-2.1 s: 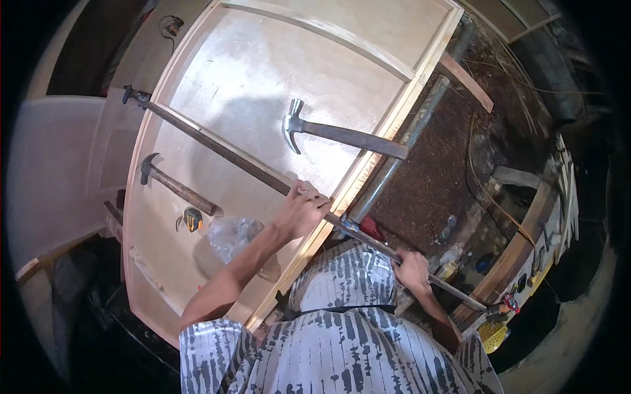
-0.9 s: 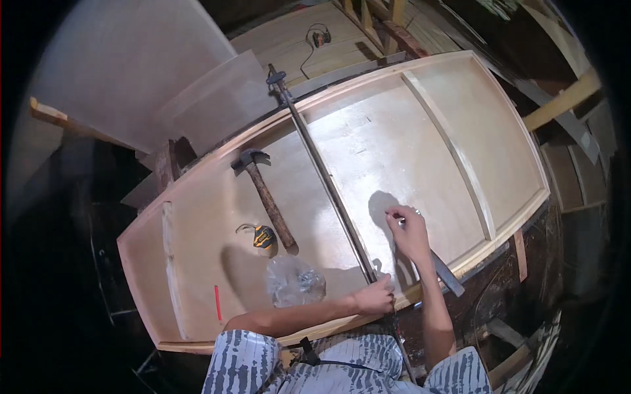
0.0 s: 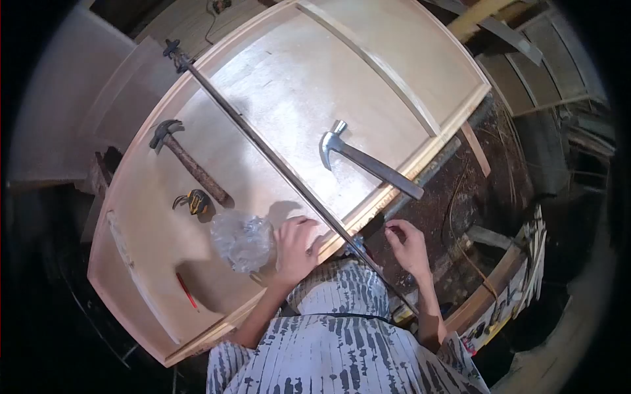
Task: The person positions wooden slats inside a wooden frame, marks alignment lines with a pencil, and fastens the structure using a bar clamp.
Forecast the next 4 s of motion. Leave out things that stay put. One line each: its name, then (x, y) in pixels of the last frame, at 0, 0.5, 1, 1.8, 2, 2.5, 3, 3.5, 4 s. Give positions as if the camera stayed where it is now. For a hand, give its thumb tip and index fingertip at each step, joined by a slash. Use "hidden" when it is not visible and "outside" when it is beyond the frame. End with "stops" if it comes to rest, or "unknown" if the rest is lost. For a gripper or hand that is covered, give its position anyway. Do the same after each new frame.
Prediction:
long metal bar clamp: (281, 165) (275, 171) (263, 152) (251, 132) (240, 131) (249, 146) (250, 148) (254, 148) (248, 142)
smooth wooden slat: hidden hidden hidden (151, 256) (151, 256) (151, 256) (171, 256) (169, 252) (167, 244)
left hand: (321, 241)/(322, 228) (332, 240)/(330, 232) (267, 202)/(263, 193) (223, 83)/(201, 96) (231, 118)/(207, 120) (194, 303)/(187, 302) (232, 299)/(223, 299) (234, 297)/(216, 293) (197, 255)/(177, 253)
right hand: (388, 232)/(390, 225) (341, 243)/(349, 226) (332, 230)/(337, 209) (328, 232)/(333, 215) (326, 234)/(331, 217) (320, 236)/(335, 225) stops

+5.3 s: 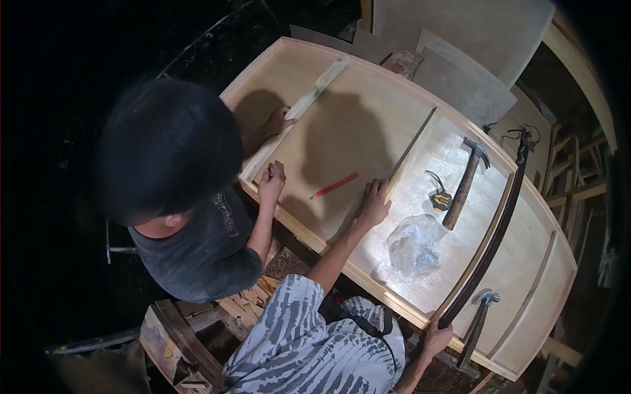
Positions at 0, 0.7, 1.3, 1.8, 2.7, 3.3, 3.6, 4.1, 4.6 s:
long metal bar clamp: (496, 236) (497, 242) (500, 238) (498, 241) (493, 248) (491, 250) (492, 249) (488, 257) (486, 261)
smooth wooden slat: (399, 172) (360, 111) (267, 91) (274, 97) stops
pale rough-edged wooden slat: (294, 116) (294, 116) (294, 116) (334, 145) (384, 183) (385, 183) (387, 181) stops
left hand: (390, 203)/(386, 182) (343, 145)/(340, 123) (272, 100)/(264, 89) (326, 157)/(316, 140) (384, 200)/(386, 178) (385, 202)/(387, 186) stops

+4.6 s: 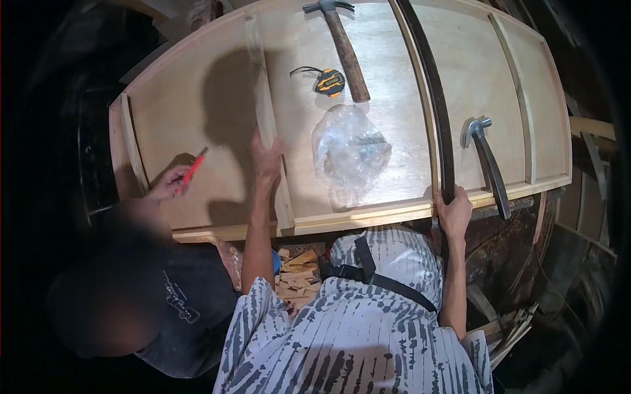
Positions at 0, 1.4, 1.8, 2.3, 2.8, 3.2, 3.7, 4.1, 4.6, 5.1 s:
long metal bar clamp: (439, 97) (428, 79) (436, 78) (431, 72) (427, 72) (427, 72) (431, 78) (434, 86) (431, 77) (430, 78)
smooth wooden slat: (134, 153) (134, 153) (136, 156) (171, 134) (197, 148) (246, 112) (268, 103) stops
pale rough-edged wooden slat: (266, 118) (167, 177) stops
left hand: (278, 138)/(270, 124) (181, 194)/(168, 195) (161, 193)/(142, 201) (202, 184)/(192, 180) (222, 173)/(203, 171) (268, 177)/(246, 171) (288, 164)/(271, 158) (286, 163)/(268, 157) (291, 161)/(269, 155) (287, 138)/(267, 128)

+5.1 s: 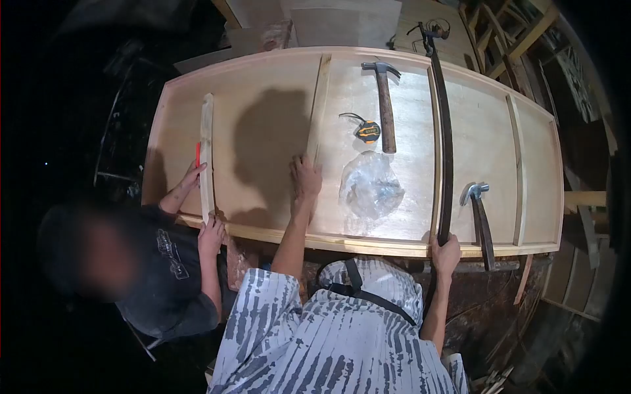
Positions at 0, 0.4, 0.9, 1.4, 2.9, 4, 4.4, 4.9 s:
smooth wooden slat: (314, 133) (292, 141) (312, 136) (313, 137) (315, 142) stops
left hand: (319, 166)/(304, 152) (299, 165)/(281, 153) (316, 167)/(301, 151) (320, 166)/(304, 152) (313, 216)/(297, 200) stops
right hand: (433, 235)/(444, 234) (434, 236)/(444, 236) (435, 235)/(444, 238) (433, 236)/(443, 236) (468, 155)/(472, 147) (443, 240)/(444, 237) (445, 240)/(445, 237) (448, 228)/(450, 226)

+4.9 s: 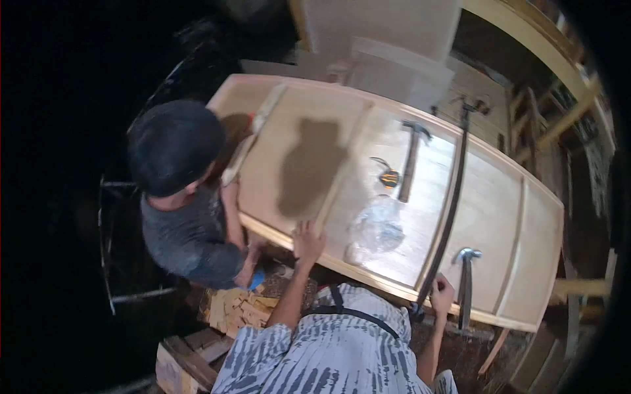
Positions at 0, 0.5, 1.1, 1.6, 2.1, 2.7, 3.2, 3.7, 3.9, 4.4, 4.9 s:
left hand: (323, 234)/(313, 221) (323, 234)/(312, 220) (322, 234)/(313, 219) (320, 238)/(309, 224) (299, 342)/(309, 340) (292, 339)/(305, 334) (276, 323)/(288, 322) (258, 330)/(267, 323) (255, 330)/(264, 323) (247, 324)/(258, 315) (234, 322)/(241, 315)
right hand: (435, 280)/(436, 280) (438, 276)/(439, 280) (437, 277)/(440, 279) (437, 278)/(438, 280) (429, 278)/(431, 281) (423, 281)/(428, 277) (433, 273)/(438, 275) (446, 270)/(448, 276) (450, 271)/(451, 277) (454, 270)/(455, 280) (450, 272)/(451, 274)

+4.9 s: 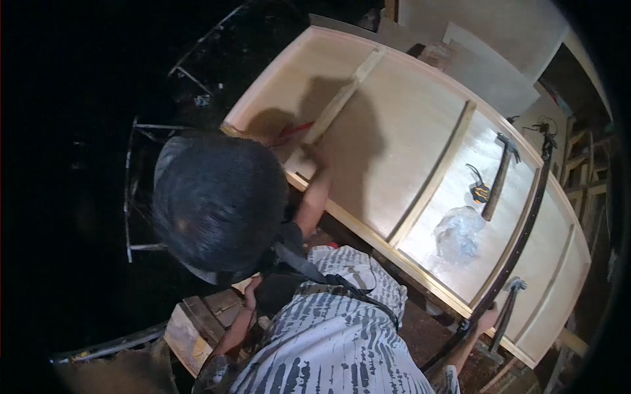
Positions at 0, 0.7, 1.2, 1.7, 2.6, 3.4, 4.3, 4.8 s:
smooth wooden slat: (437, 175) (437, 175) (437, 175) (437, 175) (437, 175) (394, 162) stops
left hand: (248, 275)/(259, 271) (260, 255)/(268, 252) (262, 243)/(269, 239) (259, 285)/(264, 282) (300, 318)/(303, 316) (357, 222)/(348, 202) (348, 221)/(346, 218) (357, 226)/(348, 219)
right hand: (488, 301)/(488, 304) (488, 299)/(488, 306) (490, 298)/(488, 307) (492, 296)/(488, 306) (490, 292)/(490, 303) (477, 301)/(478, 302) stops

